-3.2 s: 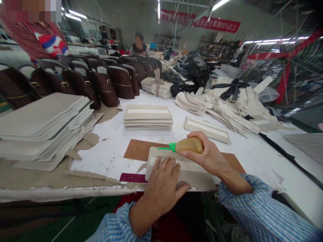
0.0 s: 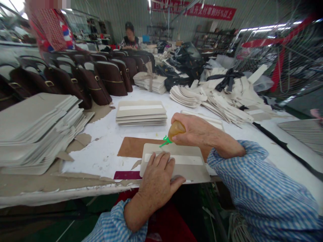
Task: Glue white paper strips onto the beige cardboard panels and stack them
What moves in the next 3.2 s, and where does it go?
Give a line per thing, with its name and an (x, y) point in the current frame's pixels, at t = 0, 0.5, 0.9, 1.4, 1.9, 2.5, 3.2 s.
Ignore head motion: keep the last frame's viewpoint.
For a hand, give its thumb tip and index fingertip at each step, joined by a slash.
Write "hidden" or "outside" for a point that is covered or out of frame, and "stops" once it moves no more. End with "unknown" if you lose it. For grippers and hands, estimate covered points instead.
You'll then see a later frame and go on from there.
glue bottle with green nozzle: (176, 130) (188, 130) (200, 131) (216, 134) (231, 138) (251, 136) (282, 133)
beige cardboard panel: (175, 163) (175, 162) (173, 162) (172, 162) (172, 161) (170, 161) (168, 160)
right hand: (175, 138)/(174, 130) (184, 138)/(186, 129) (194, 139)/(198, 131) (209, 141)/(214, 134) (222, 143)/(227, 136) (257, 130)/(250, 131) (292, 130)/(290, 133)

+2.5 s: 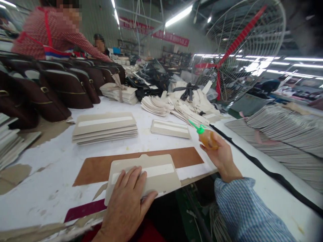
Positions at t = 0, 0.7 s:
glue bottle with green nozzle: (207, 138) (227, 132)
right hand: (210, 134)/(206, 134) (232, 130)/(231, 132)

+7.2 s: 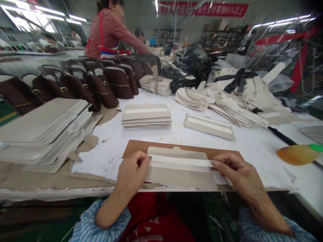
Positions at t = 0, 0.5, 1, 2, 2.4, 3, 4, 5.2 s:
white paper strip: (180, 161) (177, 154) (176, 154) (173, 153) (173, 152) (175, 152) (176, 153) (180, 150)
left hand: (147, 158)/(146, 165) (147, 152)/(148, 157) (149, 153)/(147, 157) (148, 151)/(149, 152) (148, 151)/(148, 151) (148, 149)/(147, 147) (174, 167)/(168, 157) (150, 157)/(142, 145)
right hand: (211, 162)/(215, 162) (202, 153)/(205, 154) (202, 155)/(205, 156) (202, 154)/(203, 154) (202, 154)/(203, 158) (204, 153)/(204, 157) (198, 159)/(195, 158) (215, 152)/(211, 151)

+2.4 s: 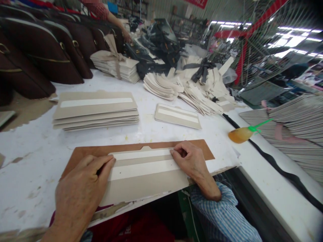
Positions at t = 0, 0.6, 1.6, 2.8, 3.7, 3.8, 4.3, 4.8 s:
beige cardboard panel: (145, 173) (146, 173) (148, 172) (151, 181) (179, 108) (178, 114) (177, 116) (175, 116)
white paper strip: (143, 155) (145, 154) (146, 155) (148, 156) (180, 97) (178, 107) (178, 110) (175, 109)
left hand: (108, 161)/(110, 159) (106, 160)/(107, 154) (144, 174)/(136, 163) (104, 176)/(96, 156) (133, 179)/(132, 161) (134, 179)/(134, 162) (136, 180)/(137, 168) (138, 184)/(143, 177)
right hand: (174, 150)/(175, 154) (176, 149)/(176, 153) (170, 157)/(167, 156) (186, 152)/(183, 148) (198, 94)/(199, 95) (194, 100)/(194, 102) (192, 111)/(194, 111) (184, 109)/(184, 105)

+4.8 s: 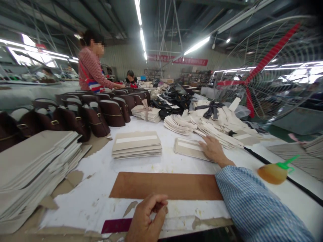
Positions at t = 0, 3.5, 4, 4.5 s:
beige cardboard panel: (137, 140) (137, 140) (155, 166) (170, 188)

